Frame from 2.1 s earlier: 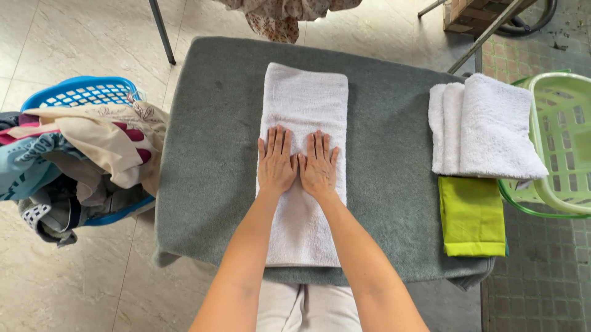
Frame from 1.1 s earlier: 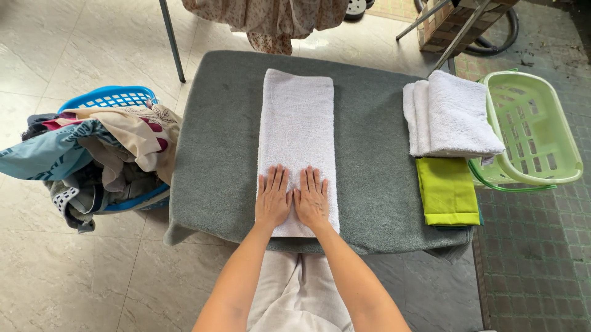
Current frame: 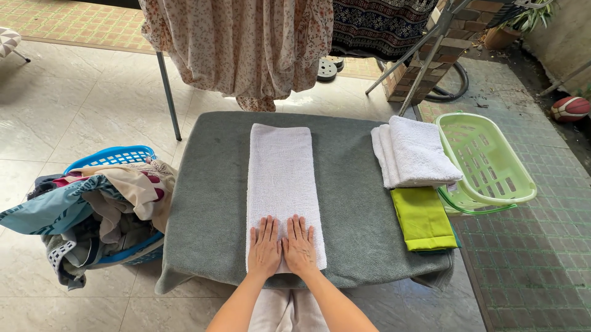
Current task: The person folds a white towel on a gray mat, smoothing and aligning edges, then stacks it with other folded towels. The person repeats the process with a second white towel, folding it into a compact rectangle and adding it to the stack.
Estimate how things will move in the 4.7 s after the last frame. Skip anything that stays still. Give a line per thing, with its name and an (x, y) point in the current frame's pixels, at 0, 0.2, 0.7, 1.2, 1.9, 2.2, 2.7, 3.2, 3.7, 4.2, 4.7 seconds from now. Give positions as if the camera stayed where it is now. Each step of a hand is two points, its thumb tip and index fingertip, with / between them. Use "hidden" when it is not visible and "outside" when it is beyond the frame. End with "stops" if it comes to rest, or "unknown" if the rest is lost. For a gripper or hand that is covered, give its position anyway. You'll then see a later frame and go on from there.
left hand: (278, 240)/(274, 220) (279, 240)/(274, 219) (281, 225)/(275, 205) (279, 208)/(272, 188) (276, 179)/(268, 161) (277, 167)/(266, 149) (275, 153)/(264, 134) (276, 153)/(264, 134) (274, 179)/(267, 161) (271, 214)/(277, 203) (284, 273)/(282, 251)
right hand: (285, 239)/(291, 219) (285, 238)/(293, 218) (287, 225)/(295, 206) (285, 208)/(293, 190) (281, 178)/(292, 163) (281, 165)/(292, 151) (281, 150)/(292, 137) (281, 149)/(291, 135) (283, 175)/(292, 160) (285, 214)/(285, 194) (284, 233)/(284, 228)

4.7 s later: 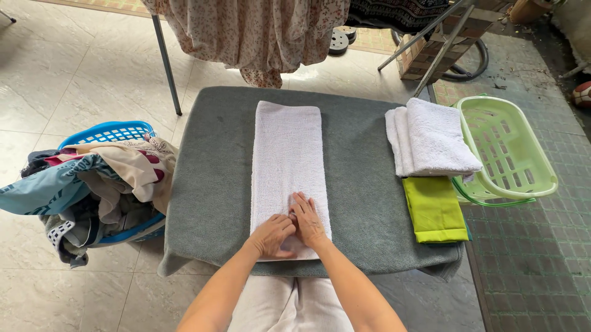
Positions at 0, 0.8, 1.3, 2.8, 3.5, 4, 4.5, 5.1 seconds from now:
white towel: (289, 178) (287, 167) (287, 162) (288, 149) stops
left hand: (292, 255)/(290, 234) (285, 210)/(282, 203) (267, 198)/(267, 188) (269, 142)/(260, 138) (267, 144)/(259, 143) (267, 153)/(256, 152) (271, 153)/(265, 150) (263, 158)/(256, 157)
right hand: (292, 215)/(292, 210) (290, 220)/(294, 201) (311, 179)/(314, 172) (313, 139)/(318, 137) (308, 143)/(316, 139) (312, 154)/(322, 152) (323, 155)/(326, 161) (320, 152)/(321, 157)

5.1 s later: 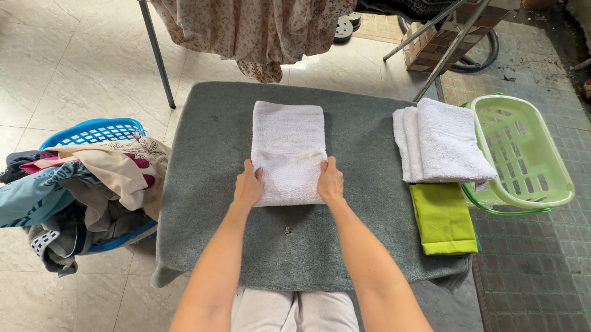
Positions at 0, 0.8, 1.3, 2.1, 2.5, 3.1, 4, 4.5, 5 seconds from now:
white towel: (289, 155) (288, 152) (289, 153) (289, 148) (291, 152) (290, 151) (291, 158) (292, 157) (299, 173)
left hand: (260, 167)/(253, 165) (291, 178)/(288, 157) (290, 175)/(285, 151) (287, 168)/(284, 146) (288, 152)/(278, 132) (283, 124)/(272, 107) (261, 123)/(256, 112) (265, 128)/(262, 118) (267, 160)/(271, 154)
right hand: (324, 160)/(326, 165) (291, 171)/(299, 154) (292, 170)/(304, 152) (291, 165)/(304, 148) (296, 152)/(309, 137) (297, 125)/(305, 112) (317, 127)/(328, 111) (328, 129)/(329, 122) (337, 158)/(338, 153)

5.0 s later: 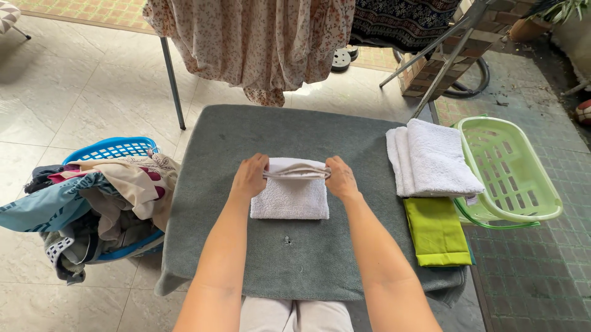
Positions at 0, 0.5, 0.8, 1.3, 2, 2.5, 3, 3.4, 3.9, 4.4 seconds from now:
left hand: (262, 175)/(265, 169) (259, 205)/(268, 199) (276, 206)/(270, 200) (281, 197)/(284, 176) (285, 184)/(279, 164) (286, 188)/(279, 166) (282, 186)/(277, 166) (263, 192)/(258, 174) (258, 193)/(247, 177) (258, 197)/(252, 192)
right hand: (327, 174)/(328, 169) (332, 203)/(325, 196) (326, 210)/(324, 203) (305, 199)/(309, 181) (286, 178)/(293, 163) (287, 182)/(295, 166) (289, 184)/(300, 167) (301, 189)/(311, 173) (318, 194)/(325, 184) (322, 195)/(323, 193)

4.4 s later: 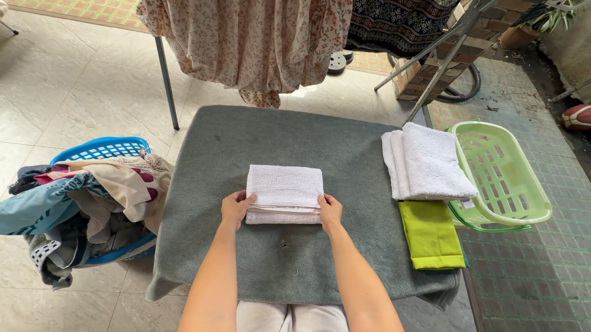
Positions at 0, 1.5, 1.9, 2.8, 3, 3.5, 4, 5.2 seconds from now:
white towel: (284, 194) (282, 194) (287, 197) (289, 197) (293, 200) (313, 183) (344, 166) (405, 160)
left hand: (255, 197)/(249, 192) (275, 203)/(261, 182) (268, 201)/(255, 184) (265, 201)/(257, 202) (270, 202)/(266, 202) (292, 193)/(280, 178) (323, 178)/(309, 161) (384, 155)/(372, 148)
right hand: (319, 196)/(320, 194) (284, 191)/(296, 174) (304, 201)/(319, 186) (318, 201)/(320, 199) (323, 201)/(324, 199) (354, 185)/(358, 188) (380, 169)/(387, 177) (439, 160)/(434, 157)

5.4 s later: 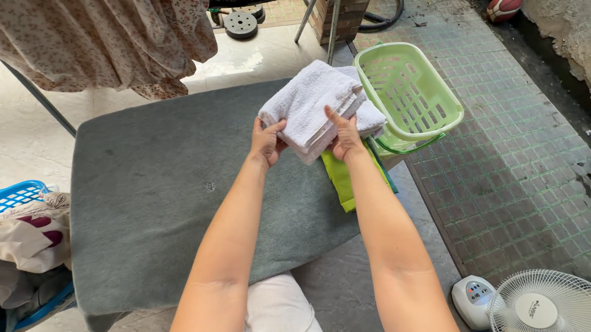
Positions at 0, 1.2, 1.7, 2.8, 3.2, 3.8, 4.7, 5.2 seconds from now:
white towel: (310, 109) (344, 79) (338, 90) (344, 95) stops
left hand: (285, 120)/(272, 110) (342, 123)/(330, 108) (350, 136)/(327, 110) (326, 158)/(338, 127) (318, 157)/(319, 127) (290, 157)/(280, 131) (212, 166)/(194, 141) (164, 179)/(141, 157)
right hand: (326, 112)/(343, 106) (360, 90)/(370, 63) (363, 91)/(366, 76) (355, 108)/(375, 92) (323, 112)/(339, 89) (321, 122)/(337, 99) (248, 141)/(263, 115) (206, 156)/(217, 128)

